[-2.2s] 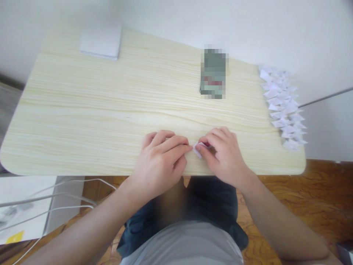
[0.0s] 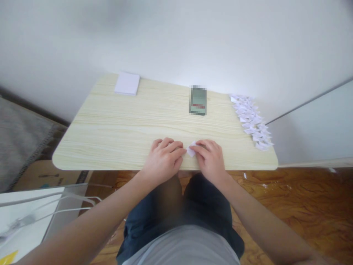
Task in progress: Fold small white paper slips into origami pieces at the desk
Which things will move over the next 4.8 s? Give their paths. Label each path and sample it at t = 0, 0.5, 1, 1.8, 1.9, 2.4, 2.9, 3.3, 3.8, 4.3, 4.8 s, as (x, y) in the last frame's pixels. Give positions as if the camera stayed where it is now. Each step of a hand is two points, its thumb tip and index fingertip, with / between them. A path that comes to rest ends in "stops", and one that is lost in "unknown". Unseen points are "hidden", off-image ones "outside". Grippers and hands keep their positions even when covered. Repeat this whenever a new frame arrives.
small folded white paper: (191, 149) (191, 162) (193, 166) (190, 151) (190, 152) (192, 163) (200, 177) (198, 173) (198, 165) (197, 169) (194, 161)
left hand: (181, 155)/(187, 153) (182, 168)/(188, 164) (187, 166)/(189, 168) (185, 147)/(185, 146) (184, 148)/(185, 147) (185, 162)/(187, 163) (195, 176)/(192, 174) (198, 177)/(196, 175) (193, 168)/(192, 167) (193, 167)/(194, 157) (194, 163)/(189, 166)
right hand: (197, 152)/(191, 149) (197, 174)/(189, 162) (197, 166)/(193, 166) (194, 149)/(193, 147) (194, 149)/(194, 147) (196, 162)/(197, 159) (204, 175)/(205, 165) (205, 174)/(203, 176) (207, 166)/(206, 163) (201, 167)/(202, 167) (195, 160)/(194, 164)

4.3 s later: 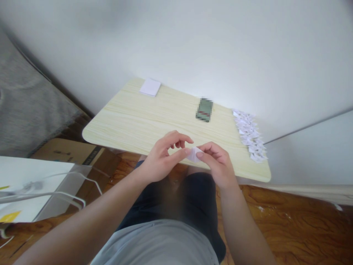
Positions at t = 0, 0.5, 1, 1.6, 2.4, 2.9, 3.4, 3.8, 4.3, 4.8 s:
left hand: (191, 151)/(193, 145) (192, 153)/(188, 155) (188, 153)/(186, 156) (186, 152)/(185, 154) (191, 153)/(188, 145) (193, 158)/(192, 153) (191, 151)/(189, 153) (192, 157)/(189, 155) (187, 154)/(187, 154) (187, 151)/(185, 151)
right hand: (198, 153)/(198, 154) (193, 151)/(192, 154) (191, 149)/(190, 153) (191, 148)/(189, 150) (193, 151)/(196, 146) (197, 151)/(199, 150) (196, 156)/(197, 151) (196, 157)/(193, 156) (193, 155)/(191, 156) (194, 153)/(195, 156)

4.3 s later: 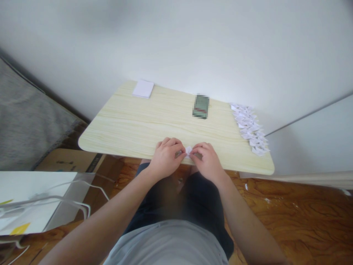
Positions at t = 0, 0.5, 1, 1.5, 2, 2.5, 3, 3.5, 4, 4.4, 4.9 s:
small folded white paper: (189, 151) (189, 150) (189, 151) (189, 153) (188, 152) (188, 152) (188, 163) (191, 167) (191, 167) (192, 164) (192, 169)
left hand: (185, 154)/(185, 154) (185, 151)/(183, 151) (185, 150)/(181, 151) (185, 151)/(181, 150) (184, 150)/(181, 150) (180, 150)/(186, 151) (182, 166)/(184, 166) (186, 163)/(186, 162) (186, 166)/(185, 163) (187, 164)/(186, 158) (189, 166)/(188, 168)
right hand: (191, 154)/(190, 155) (192, 152)/(194, 155) (193, 151)/(196, 156) (195, 151)/(200, 157) (190, 152)/(195, 152) (199, 156)/(192, 153) (196, 164)/(193, 164) (198, 166)/(197, 165) (198, 166)/(198, 164) (199, 165)/(199, 155) (195, 165)/(194, 167)

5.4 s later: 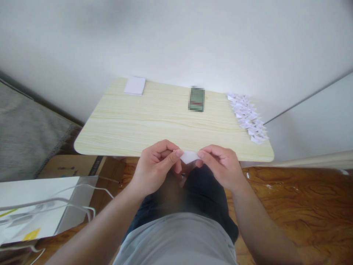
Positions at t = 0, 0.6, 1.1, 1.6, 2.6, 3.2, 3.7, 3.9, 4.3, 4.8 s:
small folded white paper: (189, 156) (190, 151) (189, 148) (185, 148) (184, 147) (185, 148) (184, 148) (185, 146) (181, 146) (182, 154)
left hand: (184, 153)/(182, 156) (184, 160)/(184, 154) (182, 154)/(183, 146) (178, 154)/(181, 153) (180, 149)/(180, 150) (180, 149)/(177, 150) (174, 149)/(177, 149) (174, 149)/(177, 150) (173, 149)/(178, 151) (176, 160)/(182, 160)
right hand: (199, 156)/(197, 159) (195, 157)/(196, 145) (193, 156)/(194, 147) (192, 153)/(189, 154) (189, 150)/(190, 152) (189, 150)/(191, 150) (193, 155)/(186, 154) (185, 160)/(182, 152) (183, 161)/(181, 148) (190, 162)/(185, 157)

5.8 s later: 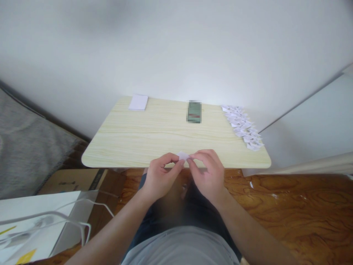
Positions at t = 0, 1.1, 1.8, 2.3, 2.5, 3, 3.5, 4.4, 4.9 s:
small folded white paper: (184, 157) (184, 155) (184, 162) (187, 165) (187, 167) (188, 161) (187, 162) (186, 158) (185, 157)
left hand: (182, 162)/(182, 164) (180, 156)/(180, 150) (180, 167)/(181, 164) (181, 165)/(183, 162) (184, 165)/(184, 164) (182, 165)/(183, 159) (179, 163)/(187, 158) (182, 161)/(186, 160) (180, 164)/(184, 162)
right hand: (192, 161)/(189, 158) (182, 174)/(178, 162) (188, 167)/(184, 168) (189, 163)/(191, 167) (189, 164)/(191, 170) (190, 164)/(190, 162) (188, 170)/(185, 161) (190, 158)/(186, 159) (190, 160)/(189, 160)

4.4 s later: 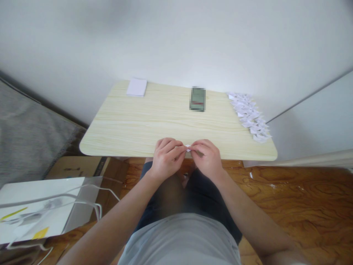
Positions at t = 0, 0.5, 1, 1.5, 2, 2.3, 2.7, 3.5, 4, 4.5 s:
left hand: (184, 152)/(189, 150) (182, 155)/(187, 153) (185, 150)/(189, 145) (185, 150)/(186, 145) (184, 151)/(184, 150) (183, 152)/(185, 152) (181, 160)/(185, 157) (183, 157)/(186, 157) (182, 154)/(182, 155) (182, 152)/(182, 154)
right hand: (193, 149)/(188, 150) (193, 151)/(191, 151) (192, 149)/(192, 150) (191, 150)/(188, 145) (188, 145)/(188, 146) (188, 143)/(189, 144) (193, 155)/(188, 154) (192, 157)/(189, 156) (191, 152)/(192, 153) (190, 152)/(193, 153)

